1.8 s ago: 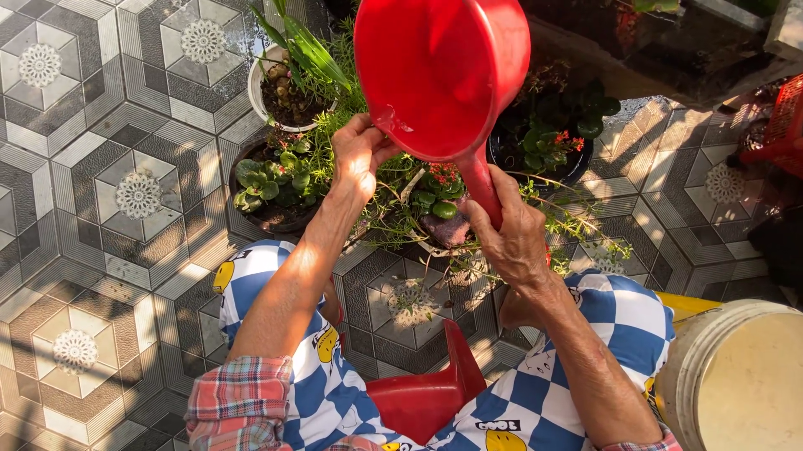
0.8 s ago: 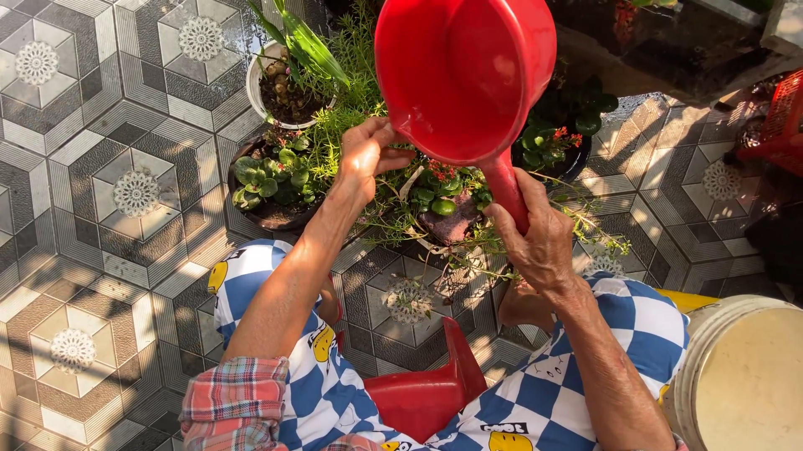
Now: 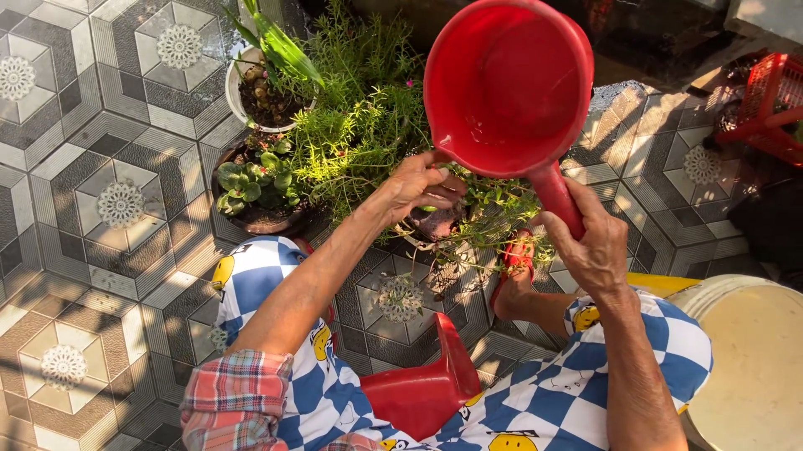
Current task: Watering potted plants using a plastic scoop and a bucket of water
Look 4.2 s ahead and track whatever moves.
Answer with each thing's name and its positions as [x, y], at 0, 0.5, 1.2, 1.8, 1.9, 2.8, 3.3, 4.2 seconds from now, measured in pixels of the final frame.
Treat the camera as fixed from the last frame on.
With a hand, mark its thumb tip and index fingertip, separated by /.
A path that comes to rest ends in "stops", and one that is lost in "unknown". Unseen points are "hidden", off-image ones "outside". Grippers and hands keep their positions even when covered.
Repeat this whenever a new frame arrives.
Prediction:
red plastic water scoop: [509, 95] [461, 80] [387, 56] [373, 58] [365, 60] [323, 91] [371, 94] [434, 48]
left hand: [449, 172]/[452, 160] [386, 127]/[391, 105] [334, 109]/[336, 83] [317, 113]/[318, 86] [318, 117]/[317, 90] [303, 153]/[299, 122] [333, 153]/[336, 126] [376, 110]/[378, 85]
right hand: [545, 212]/[562, 180] [490, 194]/[507, 163] [423, 164]/[434, 129] [411, 167]/[422, 134] [404, 172]/[417, 137] [388, 196]/[392, 161] [428, 199]/[436, 161] [453, 165]/[467, 133]

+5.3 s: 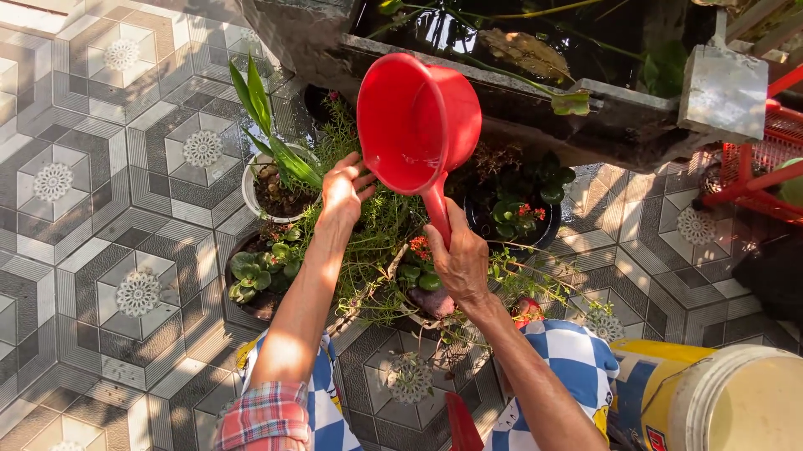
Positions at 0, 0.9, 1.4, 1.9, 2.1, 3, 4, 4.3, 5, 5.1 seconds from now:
red plastic water scoop: [418, 129] [432, 128] [463, 159] [471, 207] [491, 214] [483, 211] [489, 183] [445, 185] [453, 154] [451, 153]
left hand: [356, 168]/[353, 154] [360, 175]/[361, 155] [382, 182]/[393, 180] [421, 247]/[398, 209] [422, 245]/[420, 224] [448, 268]/[454, 251] [483, 280]/[481, 264] [478, 269]/[478, 257] [449, 256]/[441, 232] [450, 255]/[441, 230]
right hand: [424, 223]/[441, 198] [450, 221]/[464, 195] [528, 250]/[519, 223] [540, 298]/[521, 267] [565, 302]/[554, 263] [561, 315]/[557, 270] [535, 291]/[532, 249] [470, 294]/[470, 261] [496, 215]/[491, 201] [499, 211]/[495, 197]

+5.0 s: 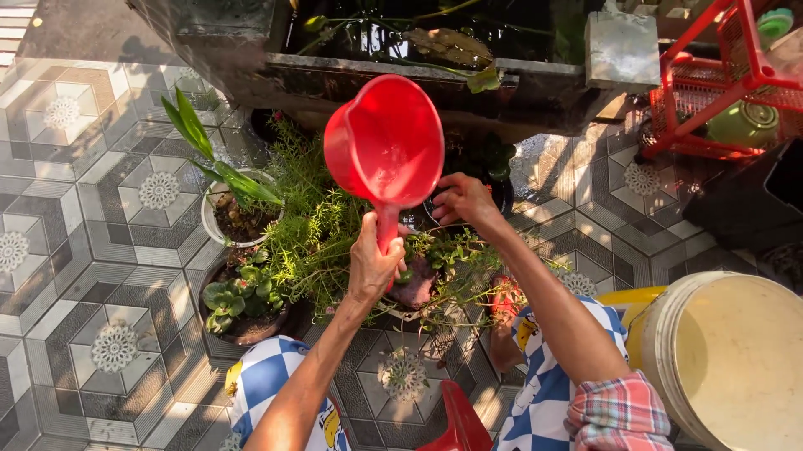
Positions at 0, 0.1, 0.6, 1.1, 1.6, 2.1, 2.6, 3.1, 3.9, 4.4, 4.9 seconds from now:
red plastic water scoop: [385, 145] [384, 145] [408, 137] [425, 134] [440, 133] [400, 143] [416, 150] [372, 178] [337, 177] [361, 193] [418, 197]
left hand: [401, 241]/[390, 221] [402, 240]/[390, 218] [415, 232]/[411, 203] [424, 232]/[421, 203] [438, 229]/[433, 199] [399, 213]/[406, 218] [408, 251]/[410, 260] [334, 245]/[332, 225] [267, 242]/[256, 210] [344, 256]/[354, 241] [397, 269]/[411, 253]
right hand: [441, 197]/[436, 186] [443, 193]/[439, 181] [438, 176]/[430, 167] [453, 173]/[447, 165] [475, 166]/[470, 159] [420, 206]/[412, 214] [402, 250]/[403, 220] [418, 258]/[408, 222] [378, 260]/[371, 225] [433, 271]/[421, 232] [495, 273]/[472, 240]

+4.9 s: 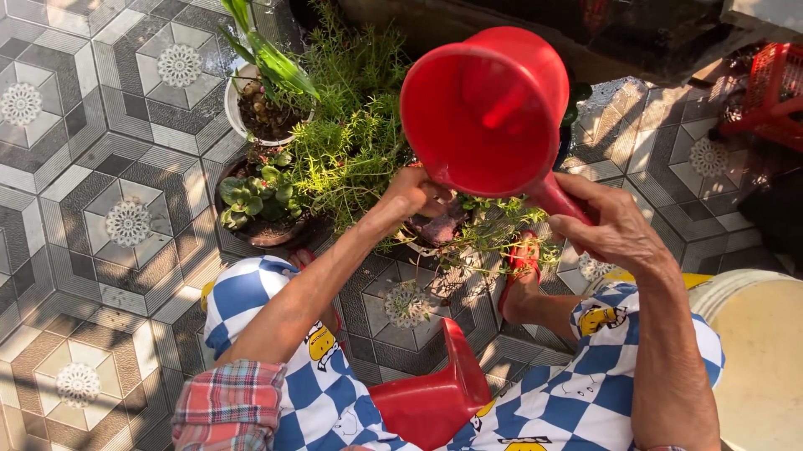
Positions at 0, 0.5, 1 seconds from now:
red plastic water scoop: [486, 118] [517, 78] [507, 48]
left hand: [433, 198]/[452, 184] [438, 193]/[450, 176] [387, 146]/[391, 131]
right hand: [555, 222]/[535, 181] [538, 184]/[537, 146] [515, 154]/[516, 119]

